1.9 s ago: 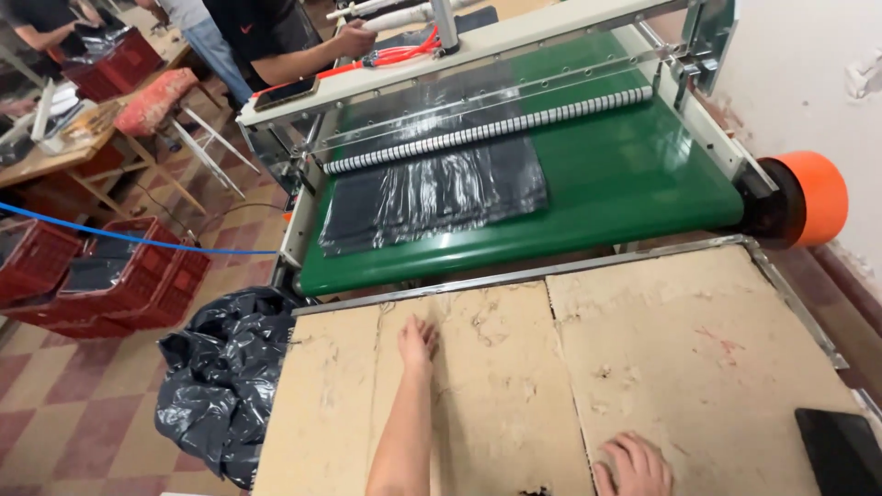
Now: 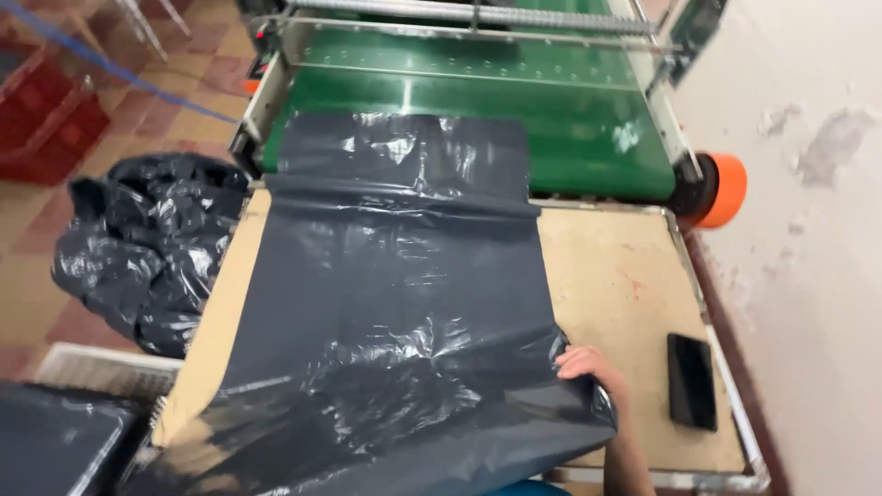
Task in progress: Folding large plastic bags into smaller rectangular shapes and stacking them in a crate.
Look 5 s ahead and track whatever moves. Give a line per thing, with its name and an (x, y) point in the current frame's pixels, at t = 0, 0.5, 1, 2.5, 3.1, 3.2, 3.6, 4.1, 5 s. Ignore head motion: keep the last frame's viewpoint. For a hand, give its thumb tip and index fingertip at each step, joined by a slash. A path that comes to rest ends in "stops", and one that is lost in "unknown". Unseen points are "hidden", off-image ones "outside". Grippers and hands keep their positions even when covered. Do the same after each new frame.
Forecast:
black plastic bag bundle: (393, 317) (397, 312) (401, 308) (401, 305) (409, 315) (405, 297) (416, 274) (422, 275) (403, 353)

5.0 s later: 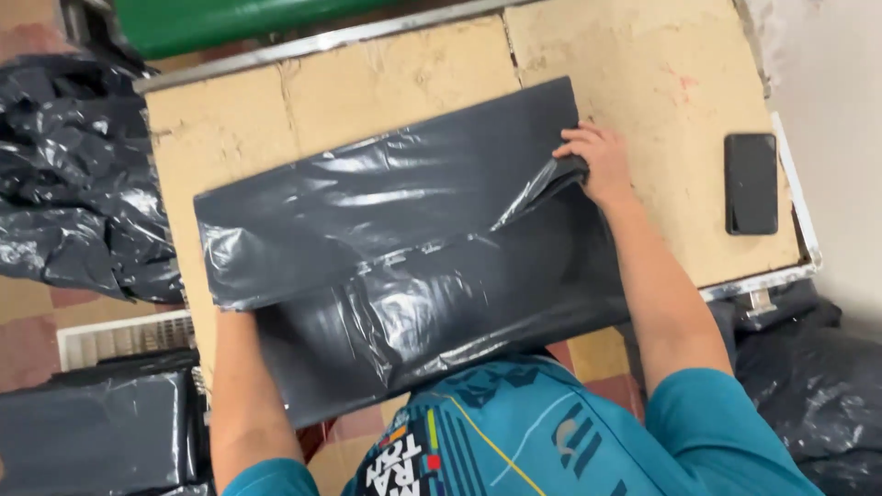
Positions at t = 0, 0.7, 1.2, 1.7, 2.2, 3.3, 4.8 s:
black plastic bag bundle: (413, 262) (382, 334) (410, 260) (398, 238) (378, 195) (410, 189) (472, 198)
left hand: (251, 245)/(247, 219) (329, 245)/(307, 155) (251, 178)/(226, 146) (215, 158)/(203, 151) (273, 282)/(270, 280) (386, 185)/(358, 150) (376, 219)/(373, 228)
right hand: (569, 160)/(558, 154) (429, 292)/(338, 92) (506, 85)/(502, 42) (531, 63)/(535, 53) (572, 170)/(567, 170) (399, 167)/(400, 125) (489, 256)/(474, 254)

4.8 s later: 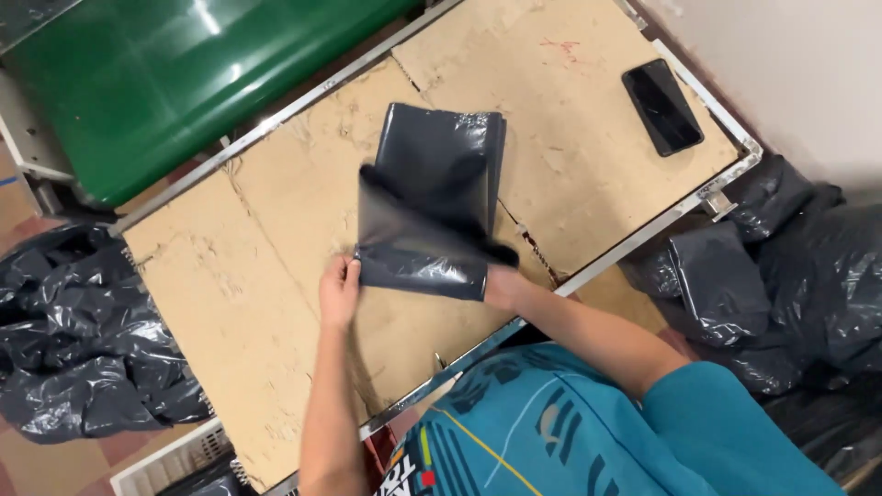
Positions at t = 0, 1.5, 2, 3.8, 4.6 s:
black plastic bag bundle: (434, 207) (444, 245) (392, 286) (221, 481) (221, 481)
left hand: (355, 258)/(356, 268) (391, 218)/(362, 218) (327, 288)/(303, 272) outside (367, 284)/(341, 273)
right hand: (470, 253)/(457, 257) (372, 175)/(364, 100) (372, 206)/(377, 177) (343, 331)/(340, 316) (478, 210)/(482, 170)

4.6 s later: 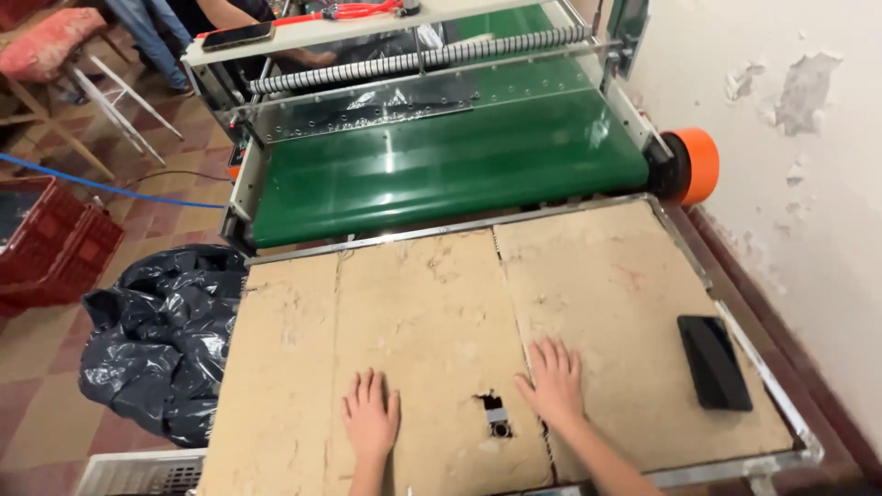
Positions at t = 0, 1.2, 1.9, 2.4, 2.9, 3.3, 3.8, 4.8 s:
black plastic bag bundle: (369, 85) (369, 85) (369, 85) (369, 85) (369, 85) (369, 85) (373, 176) (351, 352)
left hand: (395, 393)/(379, 373) (404, 404)/(394, 387) (395, 354)/(396, 358) (397, 378)/(397, 384) (394, 389)/(394, 396) (384, 316)/(388, 320) (331, 242)/(357, 249) outside
right hand: (516, 375)/(532, 343) (486, 370)/(512, 339) (488, 365)/(511, 337) (487, 362)/(508, 335) (485, 383)/(497, 354) (496, 366)/(510, 351) (503, 367)/(517, 351) (524, 386)/(518, 383)

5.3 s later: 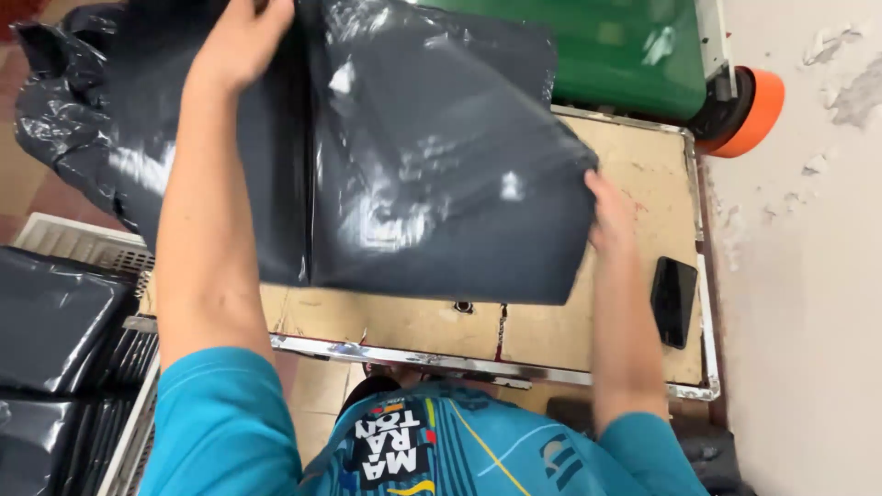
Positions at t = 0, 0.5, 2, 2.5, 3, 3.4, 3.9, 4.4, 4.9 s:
black plastic bag bundle: (372, 152) (383, 145) (377, 163) (396, 181) (414, 152) (411, 148) (402, 150) (398, 234) (397, 207)
left hand: (274, 17)/(228, 12) (240, 241)/(201, 246) (225, 252)/(225, 259) (213, 308)/(198, 272) (403, 202)/(397, 167) (413, 172)/(405, 143) (358, 159)/(354, 129) (228, 154)/(228, 133) (303, 132)/(299, 117)
right hand: (579, 182)/(585, 173) (535, 268)/(537, 260) (546, 300)/(558, 292) (555, 354)/(574, 345) (527, 152)/(550, 141) (537, 139)/(564, 126) (557, 151)/(561, 145) (585, 216)/(554, 204) (531, 158)/(531, 149)

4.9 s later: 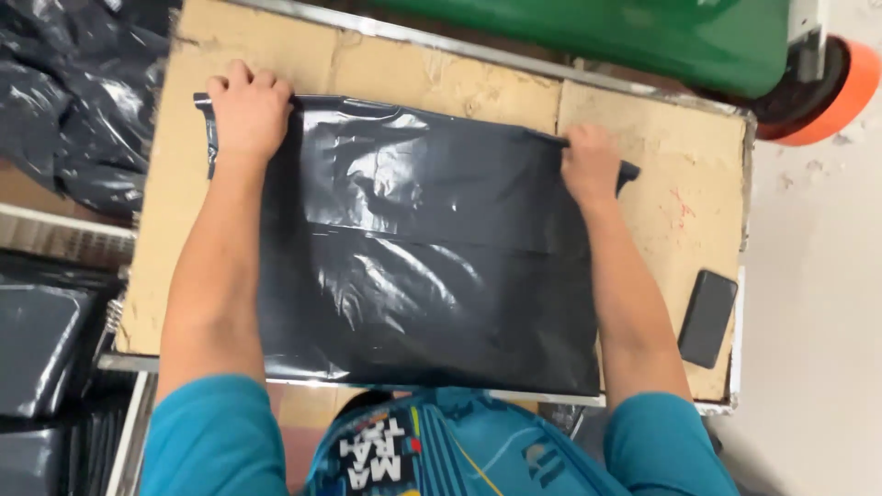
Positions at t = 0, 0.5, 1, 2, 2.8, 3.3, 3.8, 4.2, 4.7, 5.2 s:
black plastic bag bundle: (420, 245) (394, 259) (393, 260) (406, 297) (506, 289) (506, 301) (506, 342) (506, 342) (506, 342) (485, 292)
left hand: (287, 112)/(280, 93) (250, 302)/(254, 286) (406, 260)/(402, 218) (296, 342)/(293, 345) (405, 265)/(396, 273) (405, 290)/(395, 273) (284, 382)/(353, 262) (387, 454)/(369, 306) (491, 328)/(462, 260) (447, 303)/(418, 262)
right hand: (568, 151)/(570, 141) (554, 326)/(552, 319) (416, 244)/(433, 208) (362, 354)/(366, 309) (485, 354)/(478, 341) (502, 389)/(496, 387) (632, 309)/(583, 271) (606, 390)/(622, 287) (512, 303)/(520, 239) (514, 263)/(554, 224)

